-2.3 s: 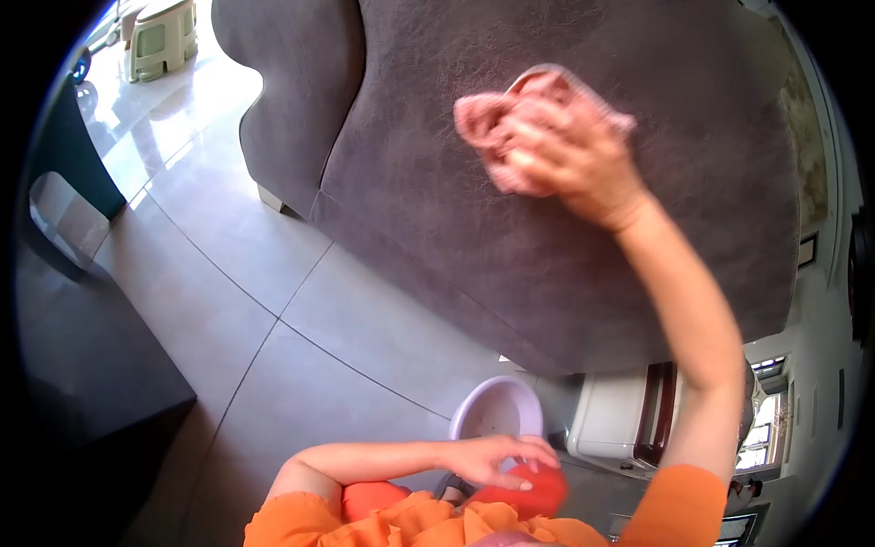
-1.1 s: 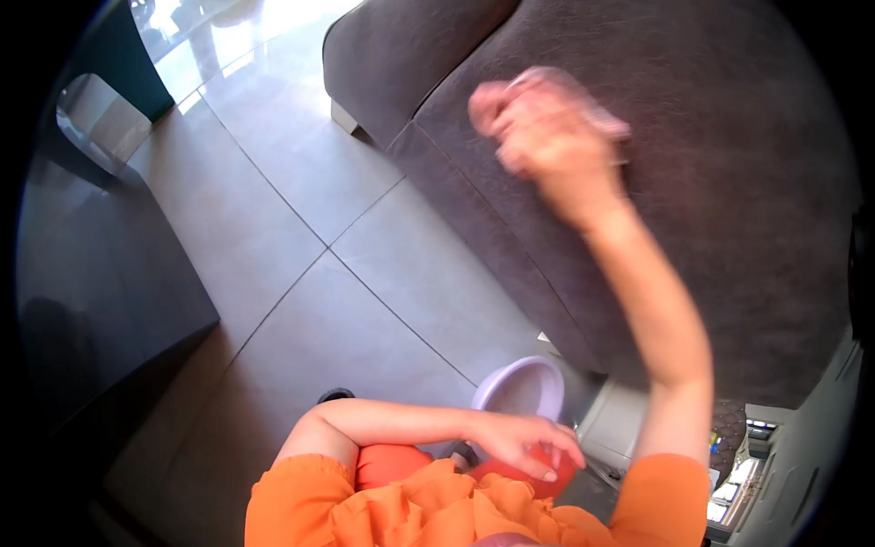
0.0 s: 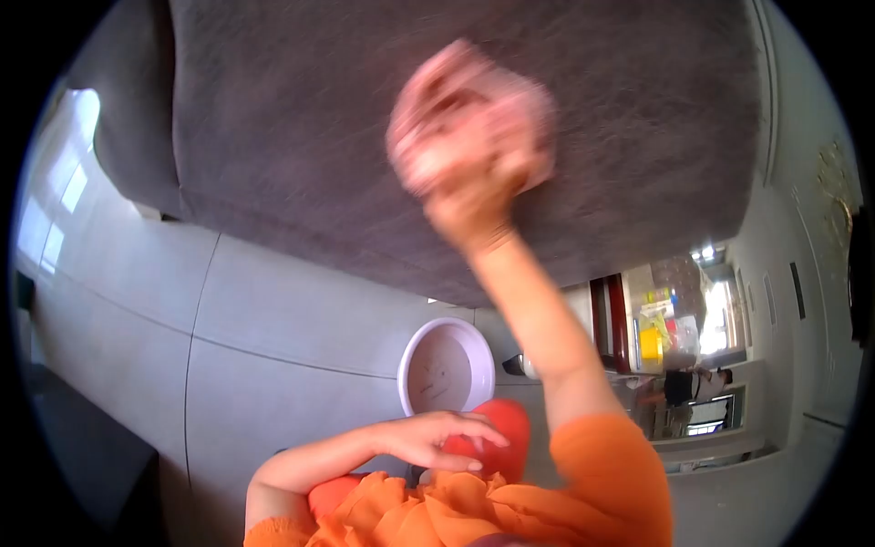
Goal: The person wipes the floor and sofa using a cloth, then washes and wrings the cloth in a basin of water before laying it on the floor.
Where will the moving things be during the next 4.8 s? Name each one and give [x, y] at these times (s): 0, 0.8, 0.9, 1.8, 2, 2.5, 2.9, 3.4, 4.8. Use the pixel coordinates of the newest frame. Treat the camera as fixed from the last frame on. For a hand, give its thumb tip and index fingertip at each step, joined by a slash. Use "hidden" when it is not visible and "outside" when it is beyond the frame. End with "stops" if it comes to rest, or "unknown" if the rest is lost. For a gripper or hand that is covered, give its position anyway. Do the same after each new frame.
pink cloth: [469, 112] [733, 132] [707, 77] [624, 213] [627, 207] [711, 228] [592, 287] [604, 273] [494, 292]
left hand: [475, 468]/[504, 446] [480, 442]/[508, 422] [494, 440]/[519, 421] [514, 457]/[530, 438] [531, 451]/[543, 434] [531, 444]/[537, 427] [529, 447]/[533, 429] [535, 438]/[537, 422] [479, 399]/[479, 384]
right hand: [438, 156]/[461, 117] [701, 136]/[726, 126] [681, 71]/[703, 52] [612, 229]/[617, 217] [602, 224]/[623, 211] [689, 228]/[701, 222] [591, 298]/[586, 294] [593, 280]/[603, 273] [499, 306]/[497, 303]

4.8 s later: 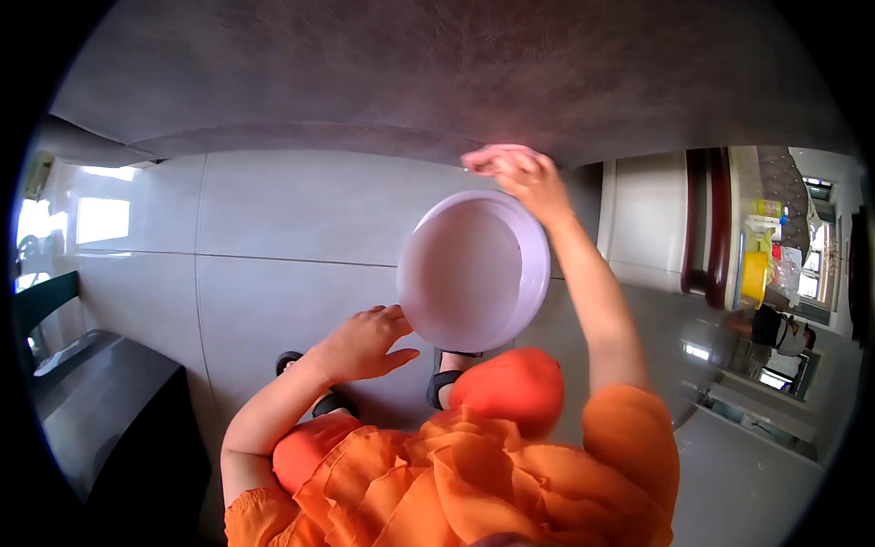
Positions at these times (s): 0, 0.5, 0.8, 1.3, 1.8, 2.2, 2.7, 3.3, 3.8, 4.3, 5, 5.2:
pink cloth: [498, 159] [376, 169] [110, 258] [151, 257] [121, 259] [98, 300] [91, 348] [171, 417] [135, 338] [151, 342] [248, 284] [235, 266]
left hand: [411, 355]/[423, 326] [345, 387]/[357, 358] [227, 363]/[230, 342] [186, 345]/[188, 324] [118, 266]/[126, 264] [95, 306]/[97, 307] [93, 350]/[94, 350] [165, 406]/[182, 411] [286, 525]/[273, 502] outside outside outside/[318, 530]
right hand: [509, 182]/[502, 177] [382, 189]/[371, 187] [122, 262]/[117, 263] [161, 262]/[154, 263] [123, 282]/[108, 289] [118, 262]/[114, 271] [111, 345]/[111, 346] [219, 444]/[167, 442] [157, 349]/[149, 348] [180, 352]/[168, 354] [270, 292]/[252, 285] [251, 266]/[235, 261]

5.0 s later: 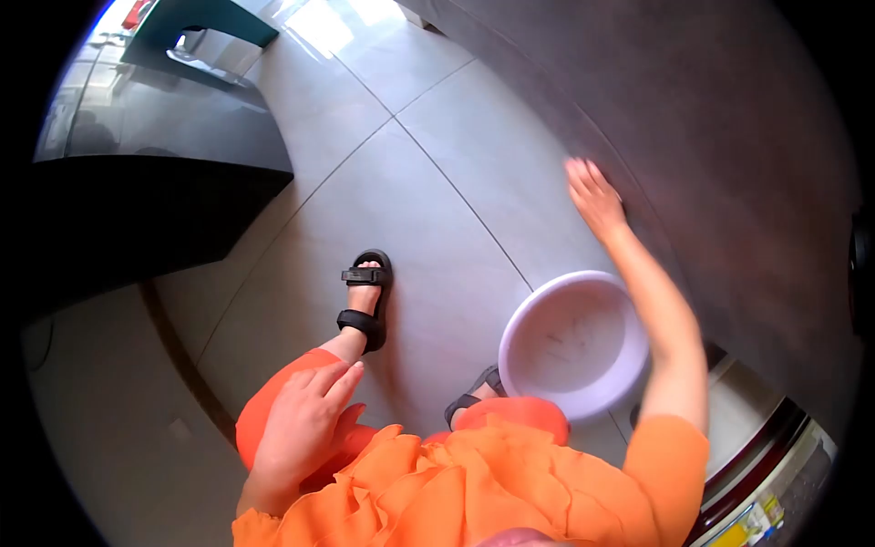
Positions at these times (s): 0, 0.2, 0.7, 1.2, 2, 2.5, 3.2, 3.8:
pink cloth: [574, 170] [583, 153] [660, 238] [629, 238] [587, 335] [607, 373] [595, 345] [613, 358]
left hand: [360, 415]/[361, 374] [453, 399]/[471, 356] [457, 362]/[479, 315] [432, 383]/[463, 353] [500, 371]/[521, 354] [621, 350]/[607, 350] [577, 348]/[594, 323] [596, 332]/[596, 316]
right hand: [578, 193]/[574, 174] [590, 168]/[587, 152] [667, 259]/[664, 251] [634, 255]/[631, 244] [574, 349]/[589, 338] [626, 365]/[619, 370] [595, 365]/[611, 352] [644, 374]/[639, 371]

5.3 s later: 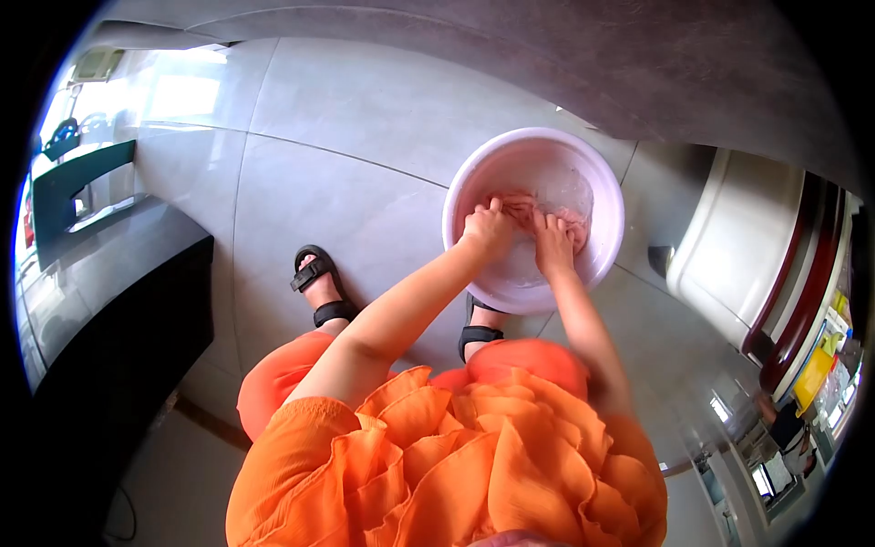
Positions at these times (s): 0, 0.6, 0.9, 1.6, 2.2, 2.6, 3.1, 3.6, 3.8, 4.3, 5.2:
pink cloth: [533, 216] [540, 244] [568, 232] [552, 224] [573, 249] [549, 224] [570, 256] [563, 251] [552, 240] [555, 237] [506, 207]
left hand: [497, 234]/[500, 222] [546, 198]/[552, 212] [557, 219]/[570, 222] [545, 237]/[547, 219] [588, 253]/[590, 241] [548, 240]/[543, 223] [567, 233]/[589, 256] [570, 283]/[562, 271] [561, 266]/[542, 239] [538, 260]/[543, 220] [505, 157]/[517, 176]
right hand: [547, 239]/[538, 212] [551, 280]/[544, 259] [604, 218]/[592, 202] [549, 197]/[549, 198] [579, 198]/[576, 202] [556, 190]/[552, 197] [612, 217]/[575, 203] [569, 200]/[560, 217] [573, 197]/[560, 209] [572, 197]/[554, 199] [557, 233]/[562, 201]

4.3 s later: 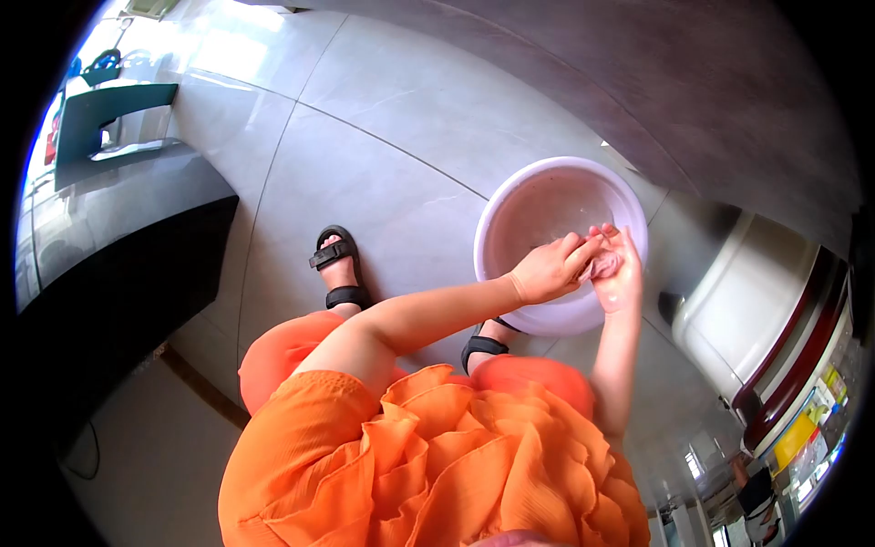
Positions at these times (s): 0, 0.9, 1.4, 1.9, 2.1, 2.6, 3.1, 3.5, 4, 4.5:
pink cloth: [602, 261] [581, 226] [257, 163] [194, 129] [185, 126] [160, 143] [166, 135] [177, 128] [289, 157] [281, 107]
left hand: [582, 279]/[595, 243] [591, 180]/[593, 199] [274, 171]/[293, 166] [205, 119]/[212, 118] [190, 119]/[192, 121] [159, 141]/[162, 132] [176, 153]/[175, 139] [185, 147]/[182, 133] [252, 193]/[244, 196] [304, 118]/[293, 105]
right hand: [622, 228]/[607, 227] [619, 255]/[628, 229] [297, 142]/[301, 146] [254, 115]/[273, 110] [273, 102]/[291, 96] [239, 99]/[254, 87] [248, 106]/[243, 92] [267, 103]/[260, 89] [340, 216]/[341, 201] [349, 184]/[353, 172]

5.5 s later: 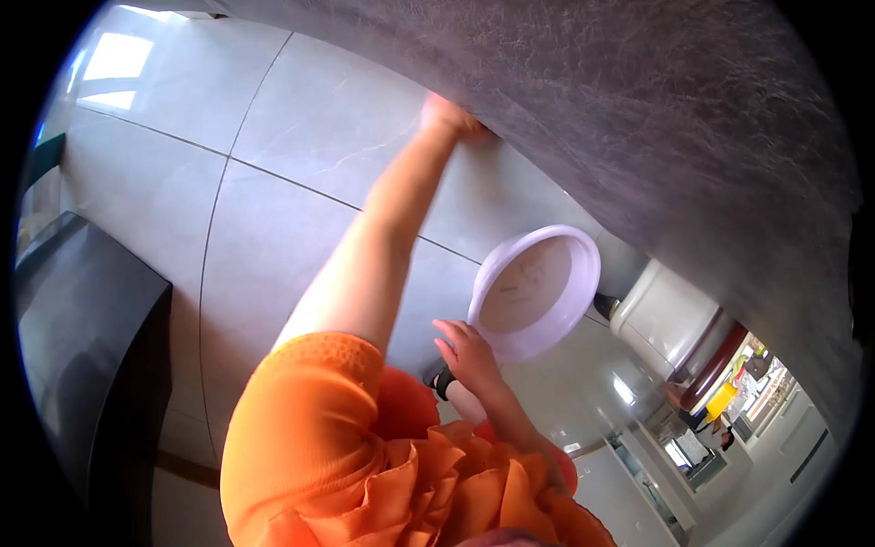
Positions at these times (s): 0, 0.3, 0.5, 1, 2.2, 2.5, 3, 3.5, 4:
pink cloth: [440, 104] [488, 228] [422, 230] [322, 86] [454, 300] stops
lilac plastic basin: [535, 291] [535, 291] [535, 291] [535, 291] [575, 322] [606, 342] [627, 388] [634, 396] [680, 445]
left hand: [499, 115]/[498, 75] [478, 273]/[489, 254] [372, 230]/[382, 240] [318, 126]/[313, 92] [611, 368]/[604, 352] [638, 375]/[633, 365] [641, 406]/[635, 397] [639, 408]/[632, 396] [640, 460]/[644, 446]
right hand: [439, 342]/[439, 323] [444, 358]/[444, 340] [427, 363]/[427, 344] [409, 382]/[408, 363] [635, 365]/[639, 359] [654, 369]/[656, 363] [644, 396]/[646, 391] [637, 395]/[640, 391] [666, 452]/[661, 447]

